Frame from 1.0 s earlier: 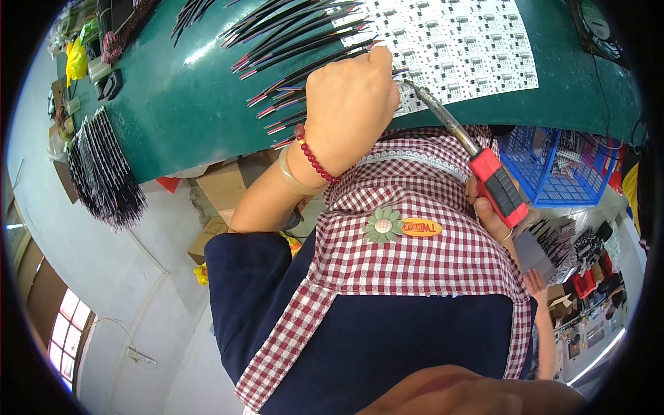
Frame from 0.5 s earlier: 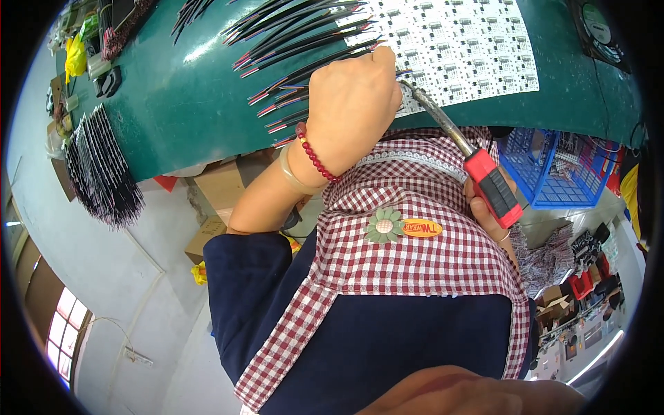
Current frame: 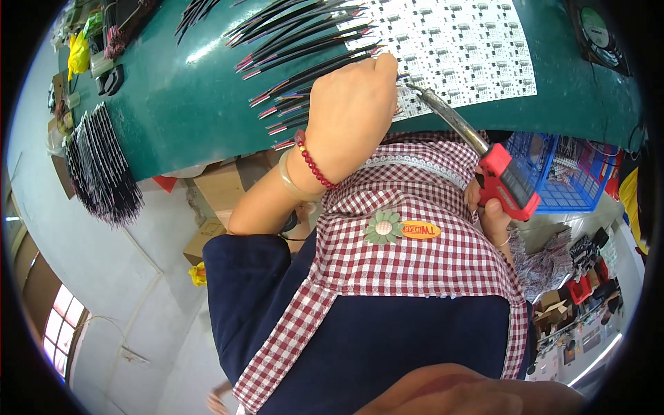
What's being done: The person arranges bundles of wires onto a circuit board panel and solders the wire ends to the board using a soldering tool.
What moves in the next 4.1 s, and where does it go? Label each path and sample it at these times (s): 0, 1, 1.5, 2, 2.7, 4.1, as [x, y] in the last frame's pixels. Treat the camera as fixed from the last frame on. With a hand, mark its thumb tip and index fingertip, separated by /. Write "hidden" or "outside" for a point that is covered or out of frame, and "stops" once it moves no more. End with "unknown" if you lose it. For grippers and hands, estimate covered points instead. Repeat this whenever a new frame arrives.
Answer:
red and black soldering gun: [498, 170] [492, 179] [490, 186] [491, 189] [493, 187] [496, 190]
left hand: [388, 86]/[378, 83] [390, 96]/[377, 100] [391, 97]/[381, 96] [391, 98]/[381, 98] [394, 99]/[382, 97] [386, 108]/[387, 103]
right hand: [488, 207]/[471, 179] [477, 212]/[471, 202] [474, 212]/[471, 203] [472, 211]/[473, 204] [474, 214]/[475, 206] [476, 208]/[475, 208]

